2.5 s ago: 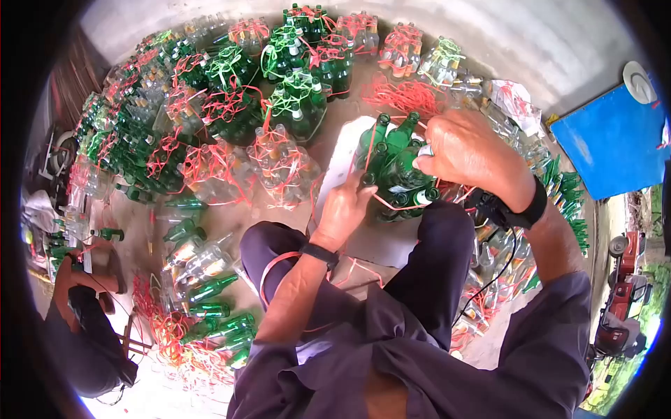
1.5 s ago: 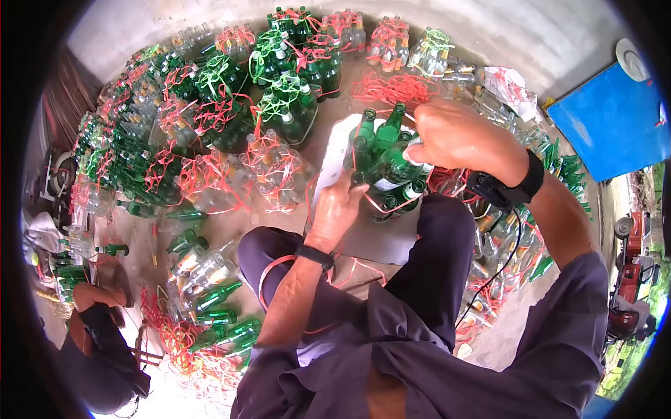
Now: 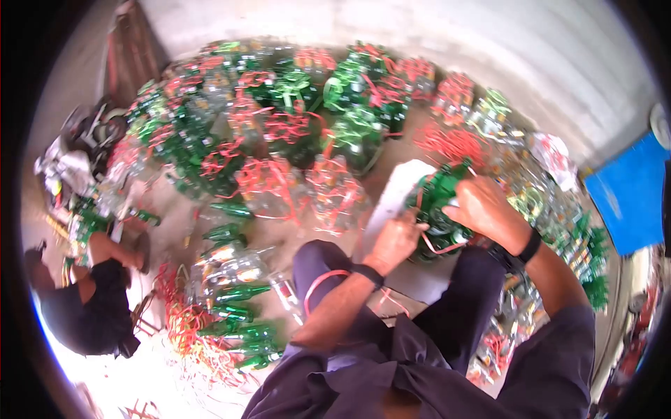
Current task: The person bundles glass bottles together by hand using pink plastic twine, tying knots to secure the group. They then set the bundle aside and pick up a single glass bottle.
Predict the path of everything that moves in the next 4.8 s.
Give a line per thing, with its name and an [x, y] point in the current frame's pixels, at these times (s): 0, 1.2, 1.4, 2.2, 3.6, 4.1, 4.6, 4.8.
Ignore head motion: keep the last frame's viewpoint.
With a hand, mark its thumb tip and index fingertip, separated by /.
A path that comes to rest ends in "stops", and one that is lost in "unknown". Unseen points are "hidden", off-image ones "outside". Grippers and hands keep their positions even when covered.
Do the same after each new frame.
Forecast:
pink plastic twine: [423, 233] [421, 233] [424, 235] [425, 237] [410, 268] [418, 271] [418, 257] [415, 248]
left hand: [423, 228]/[418, 218] [421, 226]/[415, 211] [422, 227]/[416, 212] [423, 227]/[415, 213] [409, 295]/[410, 289] [419, 318]/[420, 312] [408, 308]/[408, 300] [419, 267]/[420, 253]
right hand: [449, 212]/[469, 206] [432, 211]/[438, 191] [432, 212]/[438, 192] [434, 225]/[443, 196] [444, 223]/[452, 201] [423, 272]/[419, 265] [415, 252]/[408, 260] [416, 252]/[411, 263]

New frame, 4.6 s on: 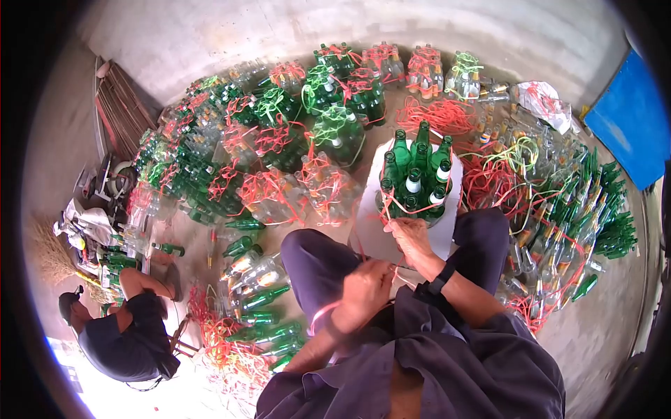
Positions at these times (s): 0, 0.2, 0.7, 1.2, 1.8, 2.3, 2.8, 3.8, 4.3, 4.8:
pink plastic twine: [391, 222] [390, 215] [393, 212] [394, 214] [403, 210] [406, 207] [411, 204] [432, 208] stops
left hand: [390, 274]/[387, 265] [385, 229]/[382, 215] [391, 188]/[392, 181] [390, 187]/[392, 181] [392, 187]/[392, 180] [392, 187]/[393, 181] [392, 187]/[392, 182] [426, 209]/[430, 193] [429, 209]/[428, 193] [435, 202]/[435, 183]
right hand: [389, 219]/[386, 228] [391, 219]/[389, 231] [393, 231]/[390, 229] [394, 231]/[393, 235] [407, 218]/[408, 224] [418, 211]/[424, 217] [428, 200]/[435, 211] [424, 213]/[419, 217] [416, 211]/[420, 220] [423, 202]/[419, 222]

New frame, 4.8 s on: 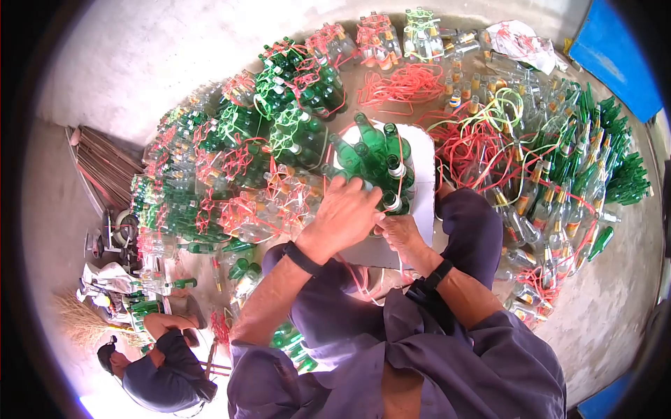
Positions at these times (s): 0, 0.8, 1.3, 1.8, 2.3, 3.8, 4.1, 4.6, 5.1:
pink plastic twine: [380, 216] [370, 214] [369, 211] [371, 212] [380, 217] [388, 228] [386, 222] [385, 190] [401, 185]
left hand: [381, 214]/[376, 192] [343, 200]/[349, 192] [341, 180]/[346, 172] [348, 169]/[347, 167] [364, 214]/[367, 176] [368, 215]/[365, 187] [365, 215]/[365, 187] [364, 216]/[364, 186] [369, 219]/[367, 184]
right hand: [375, 210]/[378, 231] [377, 217]/[374, 229] [376, 214]/[371, 225] [383, 215]/[377, 226] [389, 221]/[390, 239] [390, 236]/[399, 245] [394, 230]/[406, 233] [391, 187]/[402, 188] [406, 183]/[415, 188]

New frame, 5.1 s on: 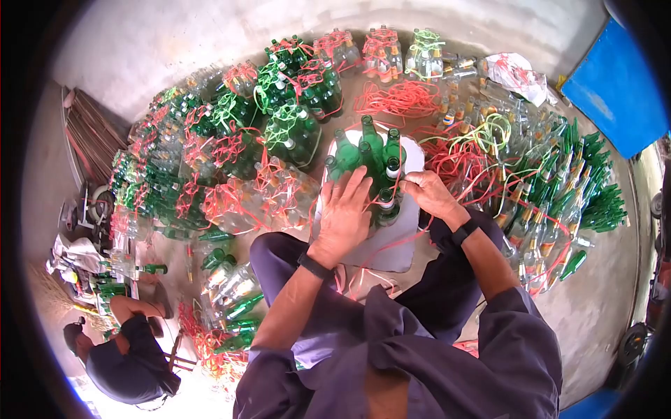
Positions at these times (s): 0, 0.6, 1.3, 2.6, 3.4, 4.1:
pink plastic twine: [396, 186] [393, 185] [387, 186] [381, 188] [400, 191] [405, 192]
left hand: [365, 213]/[368, 179] [373, 190]/[384, 161] [369, 186]/[386, 155] [339, 172]/[353, 170] [394, 199]/[396, 186] [393, 197]/[393, 189]
right hand: [402, 185]/[409, 191] [393, 187]/[392, 191] [385, 187]/[394, 199] [400, 191]/[407, 201] [405, 195]/[418, 202] [417, 197]/[424, 201]

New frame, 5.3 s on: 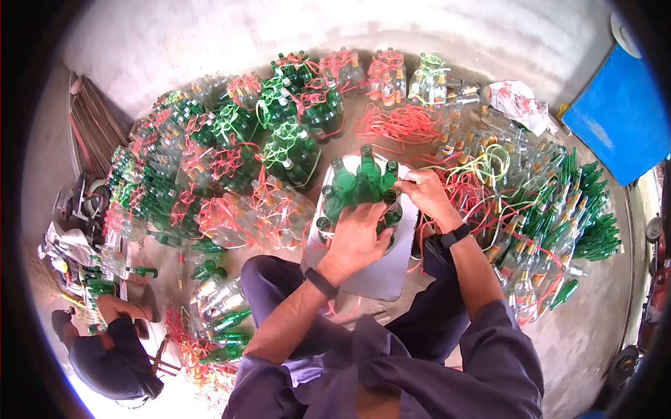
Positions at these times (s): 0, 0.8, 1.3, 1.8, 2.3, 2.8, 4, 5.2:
pink plastic twine: [398, 186] [392, 192] [391, 194] [380, 189] [381, 189] [391, 191] [404, 196] [391, 166]
left hand: [386, 232]/[385, 208] [386, 200]/[386, 166] [383, 198]/[385, 166] [359, 189]/[359, 173] [348, 172]/[354, 169] [377, 204]/[382, 179] [380, 210]/[393, 191] [380, 219]/[391, 192]
right hand: [398, 187]/[406, 191] [388, 193]/[395, 198] [385, 194]/[398, 200] [391, 193]/[392, 195] [390, 191]/[395, 198] [401, 201]/[410, 205] [414, 200]/[421, 207] [393, 158]/[395, 161]

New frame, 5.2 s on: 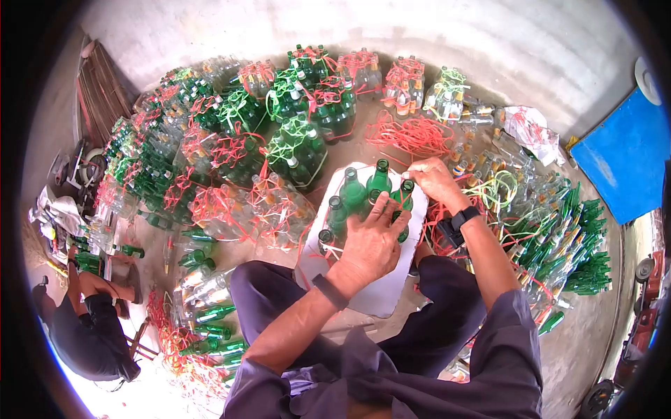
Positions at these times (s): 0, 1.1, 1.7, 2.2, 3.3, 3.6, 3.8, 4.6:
bundle of green glass bottles: [366, 212] [365, 221] [355, 228] [360, 225] stops
pink plastic twine: [405, 183] [389, 211] [376, 235] [381, 234] [398, 228] [396, 228] [388, 228] [385, 224]
left hand: [388, 241]/[404, 215] [352, 265]/[308, 222] [308, 230]/[304, 196] [319, 229]/[322, 213] [383, 231]/[403, 213] [374, 231]/[383, 215] [363, 228]/[369, 212] [358, 198]/[366, 196]
right hand: [408, 176]/[409, 179] [415, 189]/[416, 197] [407, 242]/[405, 246] [404, 229]/[409, 241] [389, 224]/[400, 237] [394, 224]/[402, 235] [394, 225]/[397, 232] [394, 224]/[394, 230]

